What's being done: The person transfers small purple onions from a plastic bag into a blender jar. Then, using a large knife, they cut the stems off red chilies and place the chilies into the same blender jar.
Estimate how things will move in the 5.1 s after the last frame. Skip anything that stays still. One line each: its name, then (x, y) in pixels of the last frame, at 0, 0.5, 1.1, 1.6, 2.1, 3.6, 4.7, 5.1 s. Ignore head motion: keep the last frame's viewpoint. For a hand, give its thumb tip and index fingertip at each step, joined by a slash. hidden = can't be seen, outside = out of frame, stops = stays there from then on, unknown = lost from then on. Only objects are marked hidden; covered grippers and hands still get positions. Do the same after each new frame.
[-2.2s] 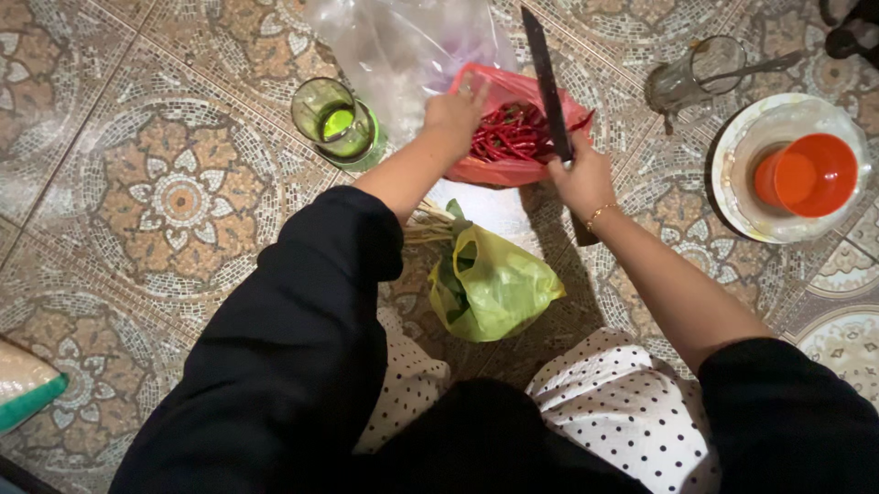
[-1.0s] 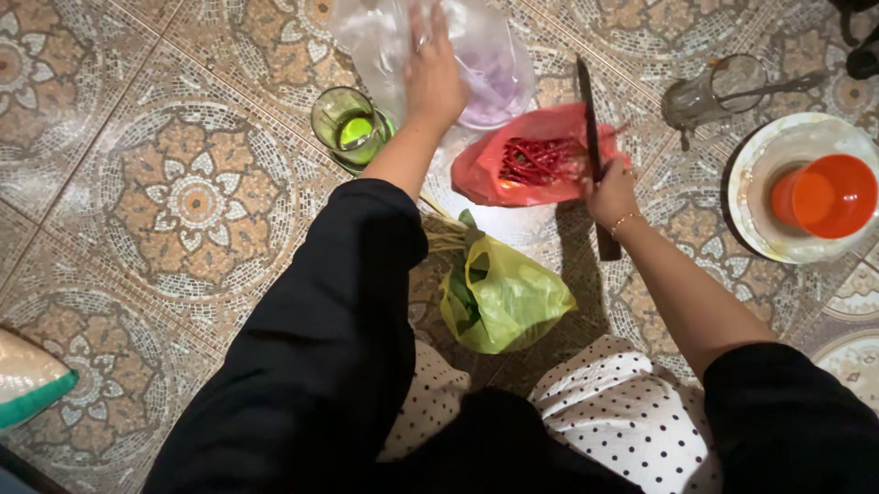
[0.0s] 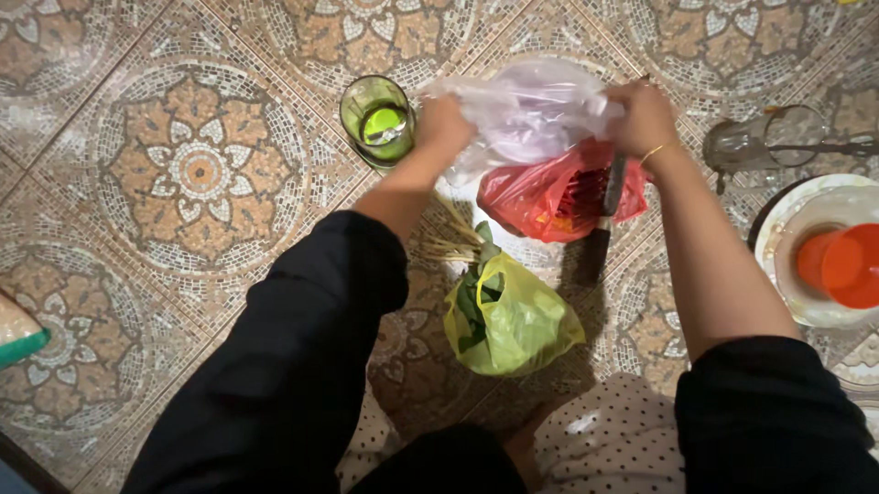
clear plastic bag: (525, 113) (523, 105) (519, 114) (508, 112) (507, 107) (539, 121) (557, 120) (548, 123)
clear plastic tub of purple onions: (529, 123) (521, 122) (515, 120) (511, 125) (507, 119) (464, 178) (465, 174) (467, 171)
left hand: (472, 119)/(465, 101) (575, 119)/(596, 86) (479, 145)/(472, 91) (474, 138)/(491, 100) (458, 141)/(483, 89) (461, 212)/(433, 165) (452, 208)/(432, 175) (411, 165)/(330, 108)
right hand: (599, 125)/(597, 91) (550, 106)/(562, 94) (540, 151)/(550, 129) (509, 164)/(516, 150) (501, 144)/(504, 138) (497, 211)/(494, 190) (509, 148)/(495, 125) (464, 192)/(455, 178)

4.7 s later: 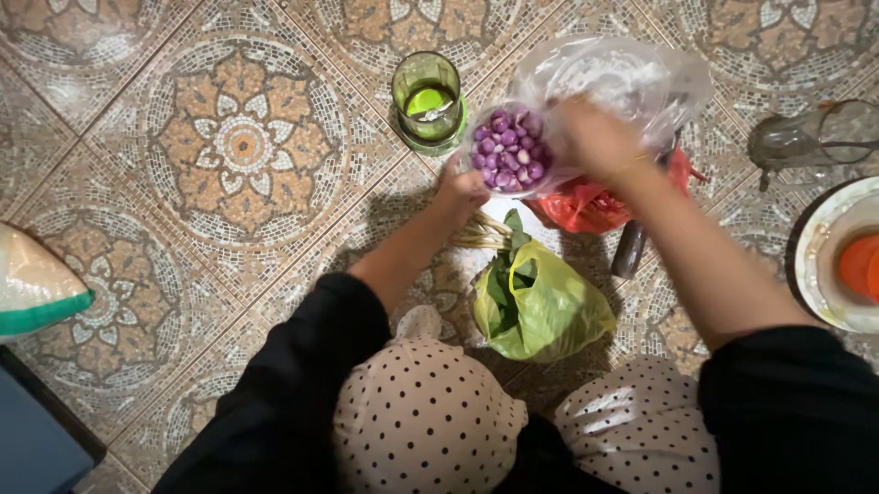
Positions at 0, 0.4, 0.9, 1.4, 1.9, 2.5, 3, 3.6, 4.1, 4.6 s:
blender jar with green base: (429, 102) (429, 98) (437, 108) (441, 92) (441, 92) (445, 90) (442, 89) (444, 97) (445, 86) (445, 88)
left hand: (489, 186)/(468, 151) (455, 137)/(379, 74) (460, 150)/(396, 92) (406, 137)/(406, 39) (446, 121)/(424, 42) (448, 123)/(425, 44) (446, 125)/(421, 46) (447, 121)/(424, 45) stops
right hand: (557, 125)/(544, 100) (503, 169)/(494, 154) (509, 155)/(499, 144) (533, 134)/(534, 122) (452, 54)/(466, 43) (504, 175)/(485, 144) (503, 145)/(486, 137) (444, 73)/(435, 55) (509, 157)/(495, 132) (508, 167)/(502, 140)

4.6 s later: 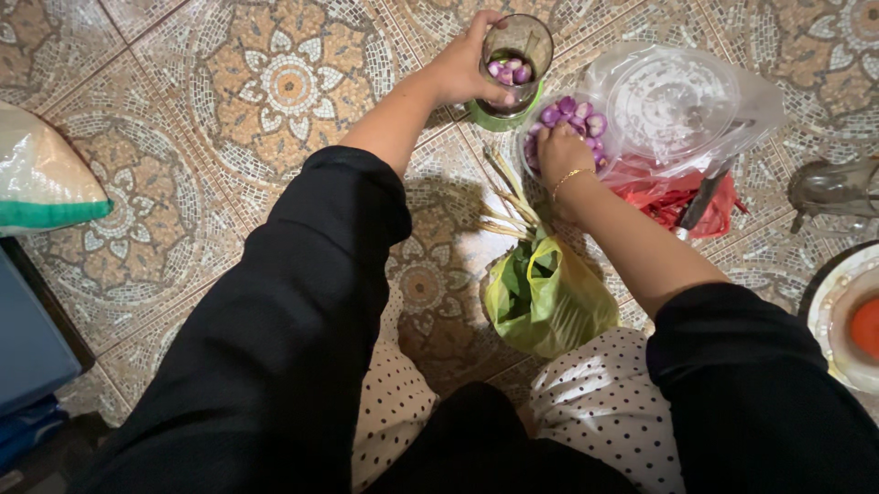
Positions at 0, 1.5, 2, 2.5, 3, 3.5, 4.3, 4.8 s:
blender jar with green base: (511, 67) (509, 67) (530, 83) (508, 68) (510, 66) stops
left hand: (508, 104)/(504, 19) (507, 103)/(501, 19) (522, 130)/(523, 42) (514, 101)/(494, 17) (515, 102)/(493, 18) (518, 99)/(495, 14) (519, 96)/(500, 18) (518, 98)/(500, 22)
right hand: (553, 162)/(552, 134) (563, 134)/(553, 122) (586, 48)/(584, 41) (570, 123)/(569, 106) (529, 144)/(538, 120) (589, 43)/(604, 28) (527, 176)/(517, 157) (575, 117)/(590, 98)

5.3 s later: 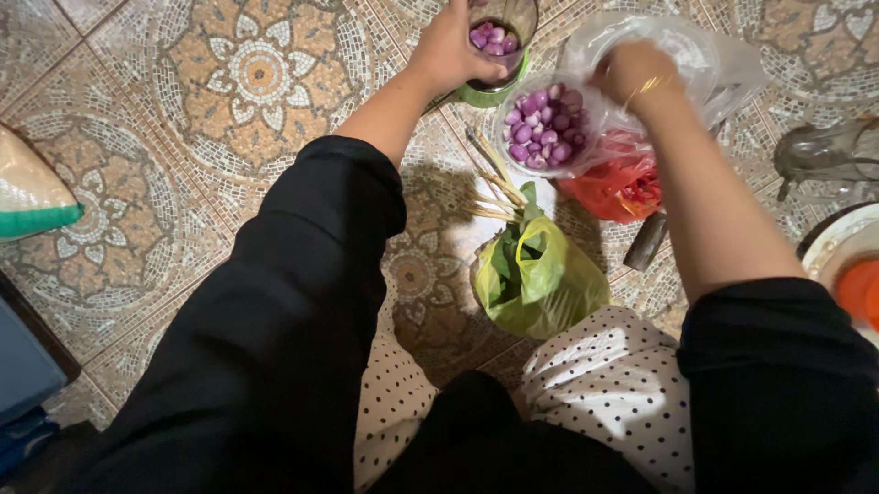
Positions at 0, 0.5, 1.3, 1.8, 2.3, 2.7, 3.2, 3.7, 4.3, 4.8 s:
right hand: (578, 79)/(596, 82) (570, 123)/(578, 117) (539, 163)/(530, 143) (578, 15)/(580, 23) (543, 94)/(553, 90) (548, 109)/(556, 96) (531, 91)/(540, 89) unknown

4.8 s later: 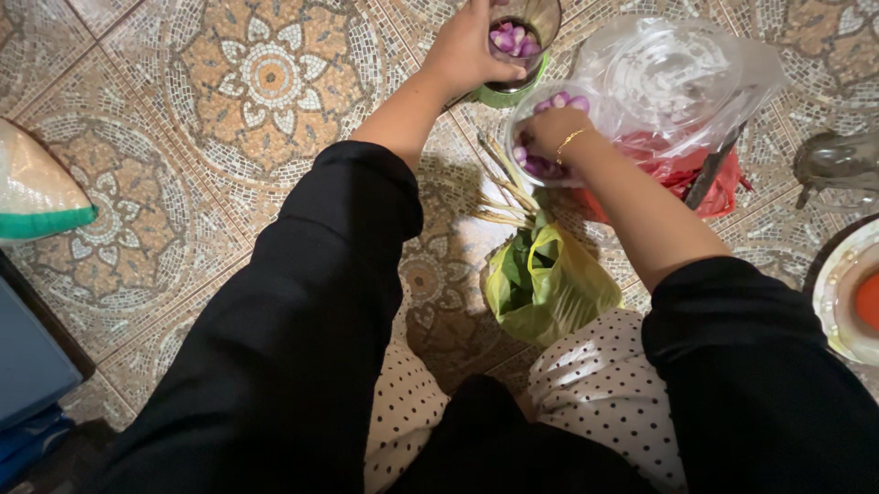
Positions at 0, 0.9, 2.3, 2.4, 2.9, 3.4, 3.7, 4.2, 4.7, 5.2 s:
large knife: (705, 178) (705, 178) (705, 178) (705, 178) (705, 178) (705, 178) (719, 176) (740, 200) (742, 195) (745, 193)
red plastic bag of chilies: (662, 178) (662, 178) (662, 178) (662, 178) (662, 178) (662, 178) (662, 178) (701, 168) (724, 180) (717, 168)
blender jar with green base: (516, 40) (509, 44) (512, 53) (513, 57) (498, 101) (544, 146) (578, 132) stops
left hand: (521, 75)/outside (516, 77)/outside (522, 94)/outside (520, 101)/outside (498, 146)/(489, 51) (544, 190)/(539, 96) (651, 243)/(671, 241) (633, 165)/(702, 119) (666, 166)/(719, 130) (663, 152)/(688, 130)
right hand: (529, 154)/(524, 143) (520, 157)/(522, 155) (539, 43)/(532, 34) (533, 56)/(520, 37) (635, 128)/(618, 131) (636, 170)/(629, 173) (683, 214)/(734, 198) (698, 230)/(726, 230) (705, 218)/(714, 212) (706, 221)/(713, 215)

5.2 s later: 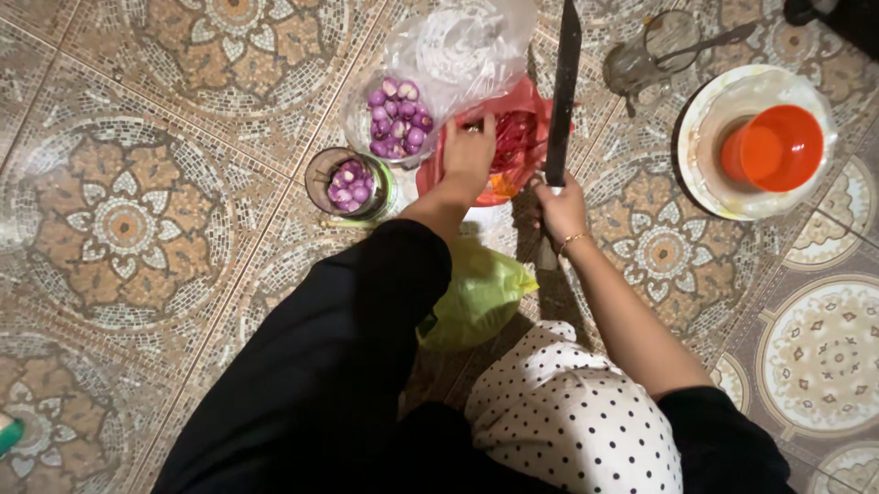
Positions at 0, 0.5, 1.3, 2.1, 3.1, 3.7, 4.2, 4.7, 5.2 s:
large knife: (558, 140) (591, 138) (579, 137) (600, 120) (574, 126) (581, 110) (592, 108) (586, 102) (577, 62)
red plastic bag of chilies: (497, 144) (483, 179) stops
bunch of long red chilies: (508, 134) (531, 125) (538, 134) (538, 125) (524, 128) (475, 44) (482, 78) (495, 90) (490, 48)
left hand: (478, 141)/(487, 114) (513, 155)/(520, 106) (529, 170)/(532, 118) (534, 130)/(544, 115) (523, 122)/(537, 123) (451, 32)/(461, 41) (468, 75)/(478, 73) (477, 85)/(488, 79) (437, 50)/(442, 87)
right hand: (534, 182)/(539, 173) (557, 148)/(568, 152) (545, 139)/(553, 146) (564, 119)/(568, 101) (562, 111)/(554, 111) (551, 105)/(548, 106) (567, 94)/(554, 94) (565, 87)/(549, 88) (554, 32)/(553, 40)

